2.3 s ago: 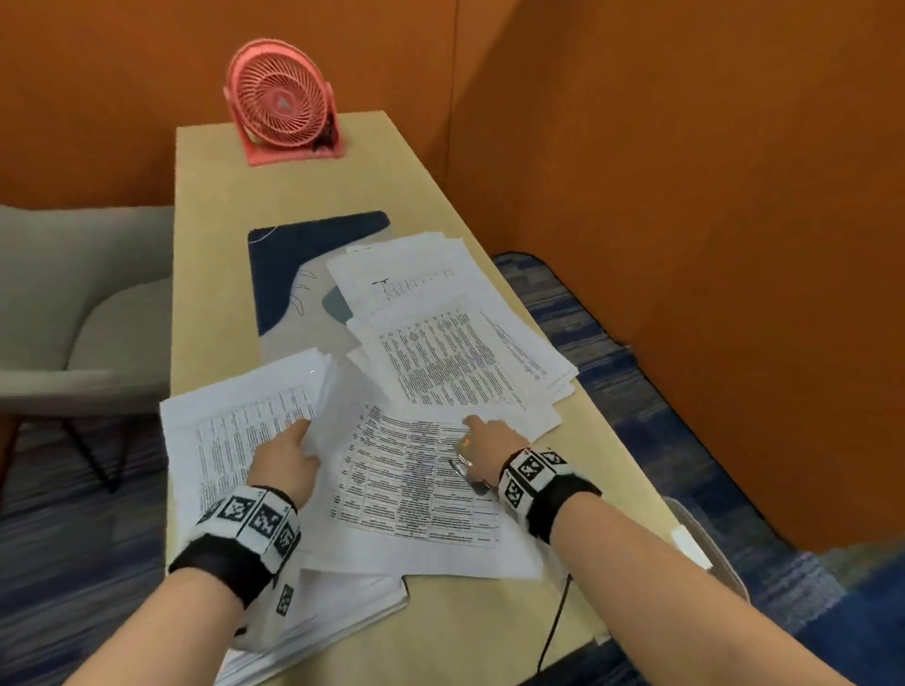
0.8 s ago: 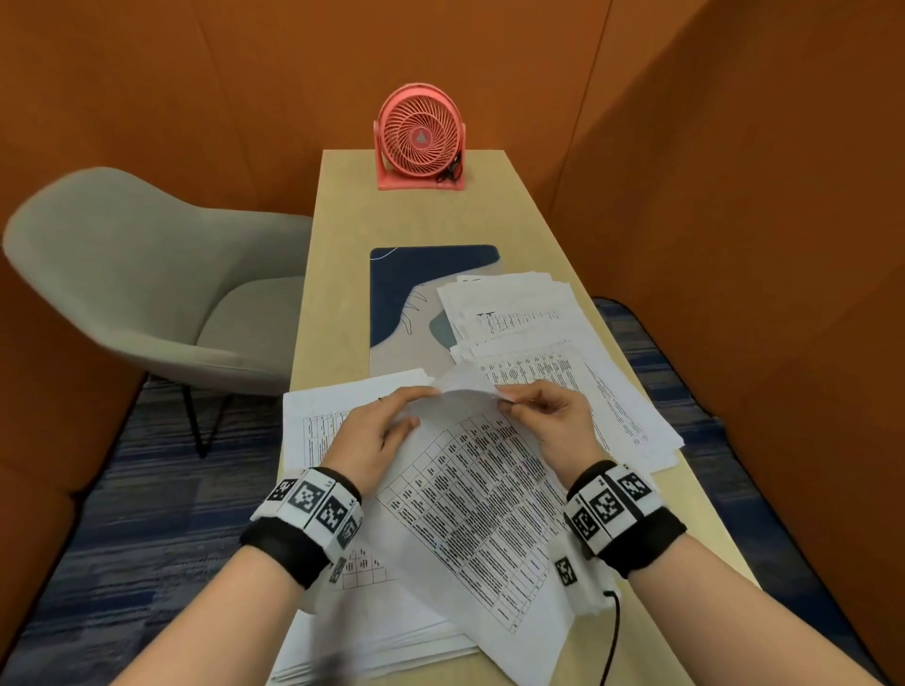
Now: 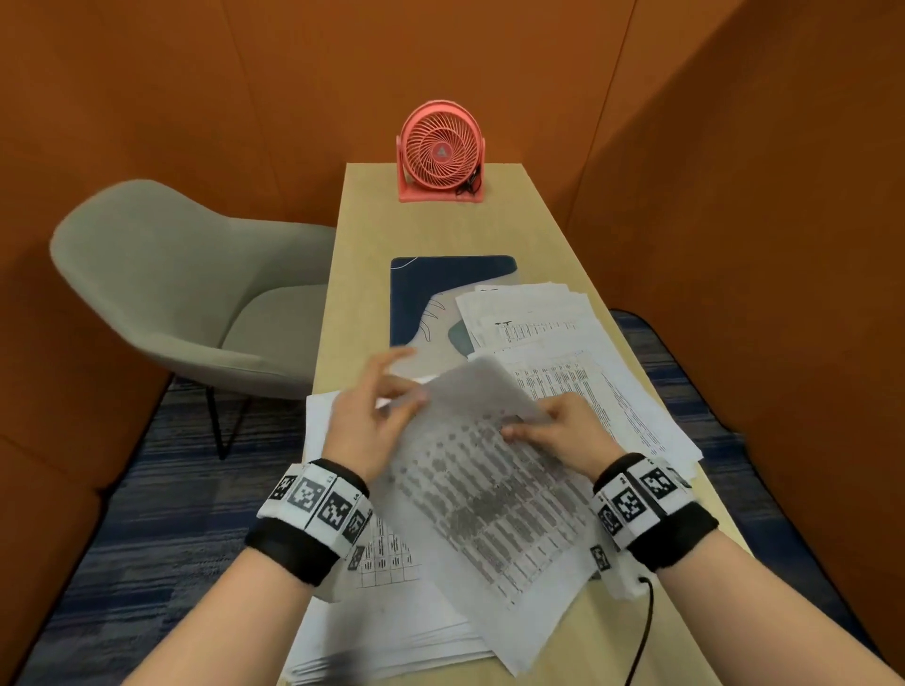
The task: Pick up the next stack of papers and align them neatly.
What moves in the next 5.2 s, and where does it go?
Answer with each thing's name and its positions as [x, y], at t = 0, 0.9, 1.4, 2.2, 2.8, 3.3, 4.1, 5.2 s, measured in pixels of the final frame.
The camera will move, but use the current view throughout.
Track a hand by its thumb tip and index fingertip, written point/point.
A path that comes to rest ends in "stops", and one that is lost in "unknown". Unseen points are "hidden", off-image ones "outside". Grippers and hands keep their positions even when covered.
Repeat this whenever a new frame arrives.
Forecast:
printed table paper packet: [488, 506] [411, 415] [460, 484] [449, 479] [459, 485] [464, 497] [414, 509] [381, 475]
grey stapler: hidden hidden hidden [615, 370] [557, 312] [568, 322] [676, 526] [711, 592]
left hand: [429, 394]/[418, 354] [347, 349]/[333, 339] [395, 406]/[392, 400] [400, 420]/[384, 441] [406, 423]/[396, 451] [419, 429]/[403, 452] [357, 440]/[346, 438] [525, 428]/[479, 425]
right hand: [500, 431]/[507, 427] [465, 379]/[470, 358] [541, 401]/[544, 400] [582, 389]/[591, 377] [521, 296]/[530, 300] [541, 306]/[563, 299] [679, 531]/[694, 525] [615, 428]/[662, 419]

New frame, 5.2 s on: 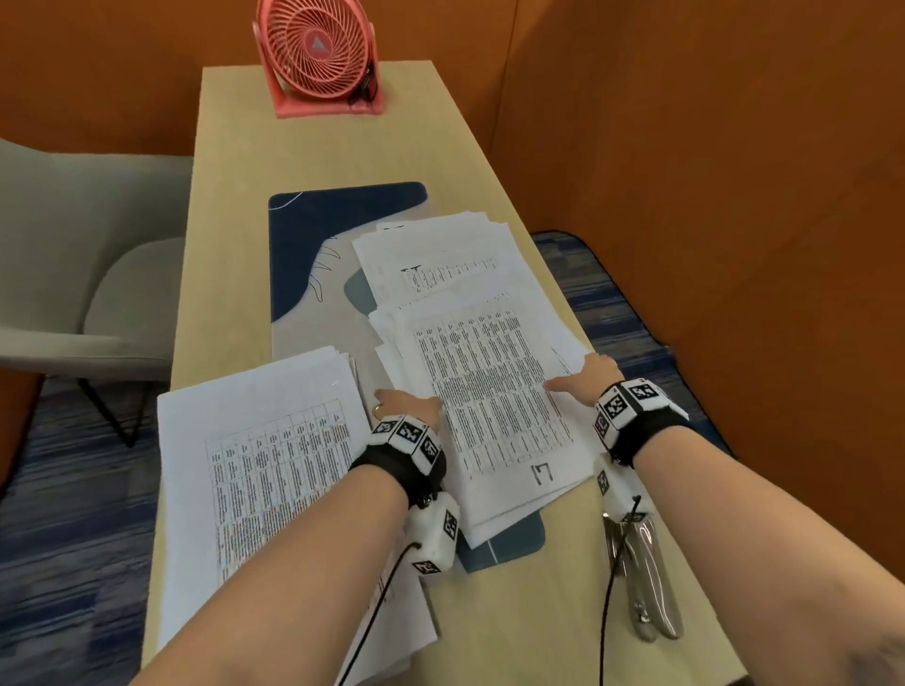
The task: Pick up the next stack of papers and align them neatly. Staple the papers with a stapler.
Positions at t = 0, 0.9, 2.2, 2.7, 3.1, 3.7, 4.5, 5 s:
paper packet marked 17: [488, 389] [473, 344] [481, 346] [479, 327] [483, 330] [506, 422] [503, 419] [506, 426]
thick loose stack of papers: [474, 347] [464, 317] [471, 323] [469, 305] [472, 307] [494, 399] [494, 385] [480, 425]
left hand: [436, 397]/[385, 397] [429, 363]/[385, 366] [435, 358]/[412, 341] [430, 341]/[416, 327] [432, 344]/[418, 321] [452, 441]/[411, 406] [451, 403]/[452, 334] [465, 344]/[464, 336]
right hand: [537, 383]/[589, 364] [524, 368]/[569, 352] [531, 366]/[551, 346] [527, 348]/[541, 328] [532, 353]/[548, 336] [563, 421]/[584, 376] [532, 429]/[573, 377] [538, 356]/[560, 330]

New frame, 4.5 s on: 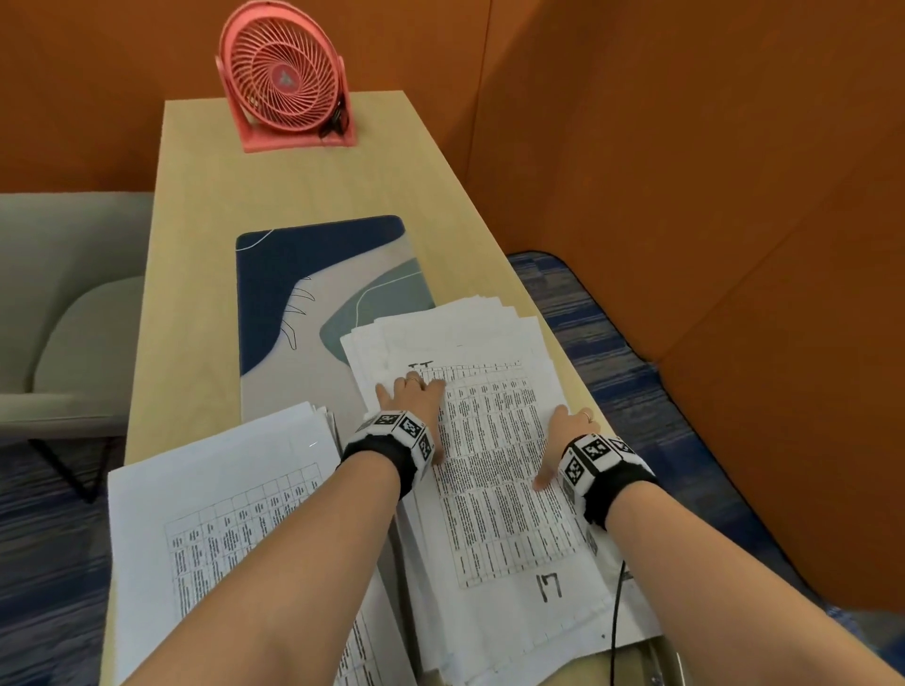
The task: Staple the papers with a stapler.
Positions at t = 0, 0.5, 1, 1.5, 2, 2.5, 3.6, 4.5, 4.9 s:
paper packet marked 17: [498, 474] [503, 487] [435, 557] [373, 636] [381, 652] outside outside outside outside
grey stapler: [662, 665] [662, 665] [662, 665] [661, 646] [569, 546] [353, 630] [359, 654] [380, 646] [406, 654]
left hand: [441, 457]/[438, 379] [453, 396]/[451, 388] [357, 482]/[356, 493] [288, 595]/[298, 595] [297, 632]/[305, 623] [288, 647]/[288, 675] [316, 670]/outside outside/[334, 673] [342, 680]/[348, 652]
right hand: [529, 480]/[568, 419] [531, 404]/[552, 373] [519, 445]/[516, 434] [651, 611]/[674, 564] [525, 563]/[559, 529] [298, 675]/[340, 583] outside/[322, 585] [320, 684]/[349, 587] [333, 684]/[363, 621]

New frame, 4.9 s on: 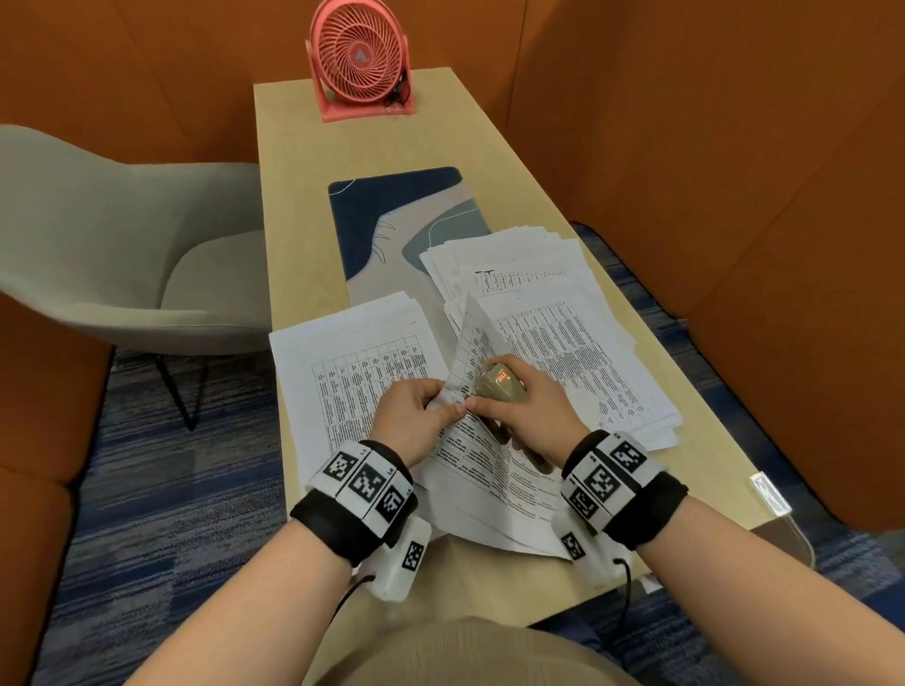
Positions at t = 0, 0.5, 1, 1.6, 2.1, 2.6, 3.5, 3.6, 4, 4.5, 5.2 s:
paper packet marked 17: [488, 460] [506, 452] [533, 425] [537, 420] [546, 408] [526, 422] [527, 438] [521, 438] [456, 319] [406, 355] [449, 387]
grey stapler: [505, 396] [557, 416] [830, 502] [872, 561] [644, 360] hidden hidden hidden hidden hidden hidden
left hand: [467, 402]/[468, 392] [478, 419]/[483, 408] [462, 401]/[476, 387] [461, 398]/[494, 378] [485, 375]/[529, 336] [466, 373]/[493, 329] [491, 378]/[494, 367] [486, 375]/[495, 363] [362, 310]/[287, 260] [332, 309]/[324, 297] [387, 324]/[383, 317]
right hand: [463, 400]/[477, 372] [508, 396]/[524, 381] [793, 475]/[841, 494] [847, 531]/[853, 553] [640, 386]/[633, 338] [543, 338]/[547, 312] [531, 344]/[545, 298] [523, 359]/[540, 296] [527, 294]/[517, 292] [460, 322]/[459, 305] [532, 270]/[519, 273]

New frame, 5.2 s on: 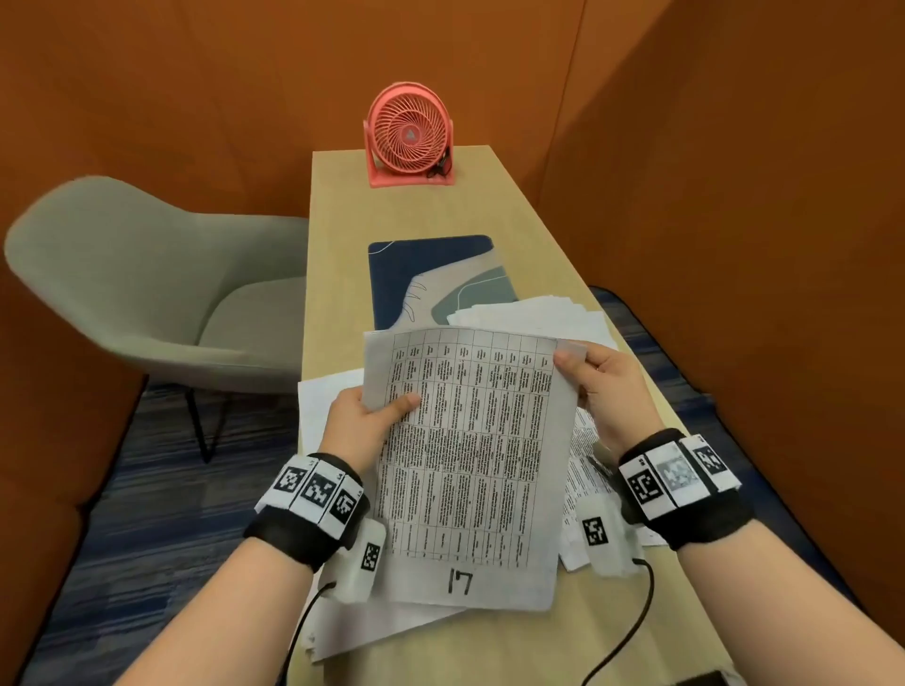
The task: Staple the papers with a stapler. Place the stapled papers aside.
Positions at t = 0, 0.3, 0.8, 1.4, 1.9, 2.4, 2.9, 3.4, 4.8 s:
paper packet marked 17: [467, 460] [477, 465] [482, 468] [492, 482] [498, 484] [497, 488] [442, 437] [395, 470] [368, 428]
printed table paper packet: [583, 474] [583, 474] [583, 474] [583, 474] [583, 474] [583, 474] [583, 474] [583, 474] [585, 405]
grey stapler: hidden [626, 468] [620, 409] [577, 316] [606, 332] [604, 336] [539, 394] [454, 436] [627, 445]
left hand: [413, 391]/[409, 383] [430, 408]/[427, 402] [432, 414]/[427, 410] [449, 421]/[438, 430] [458, 424]/[443, 436] [459, 426]/[442, 442] [387, 398]/[383, 388] [330, 451]/[308, 428] [520, 408]/[496, 408]
right hand: [556, 351]/[543, 354] [613, 404]/[609, 394] [612, 426]/[632, 421] [556, 321]/[580, 316] [578, 326]/[627, 281] [578, 326]/[613, 296] [517, 371]/[516, 380] [429, 422]/[437, 433] [606, 429]/[636, 443]

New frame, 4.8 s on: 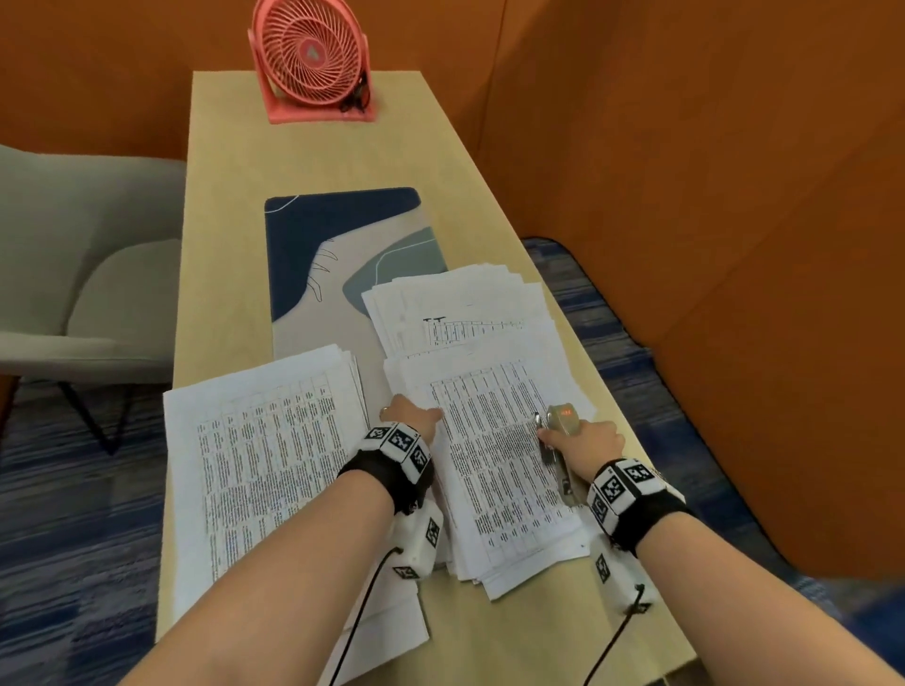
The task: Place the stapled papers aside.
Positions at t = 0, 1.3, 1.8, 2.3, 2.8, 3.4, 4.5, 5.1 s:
printed table paper packet: [498, 453] outside hidden hidden hidden hidden hidden [504, 660]
grey stapler: [561, 446] [498, 404] [392, 474] [365, 469] [350, 514] [376, 494] [798, 602] [817, 677]
left hand: [444, 407]/[419, 406] [366, 444]/[361, 468] [332, 476]/[345, 493] [330, 482]/[343, 497] [329, 489]/[333, 513] [342, 523]/[354, 506] [340, 516]/[345, 495] [305, 499]/[300, 493]
right hand: [539, 426]/[572, 436] [465, 422]/[482, 400] [355, 487]/[375, 420] [322, 487]/[346, 420] [311, 534]/[323, 476] [334, 513]/[346, 455] [765, 575]/[797, 577] [812, 648]/[834, 661]

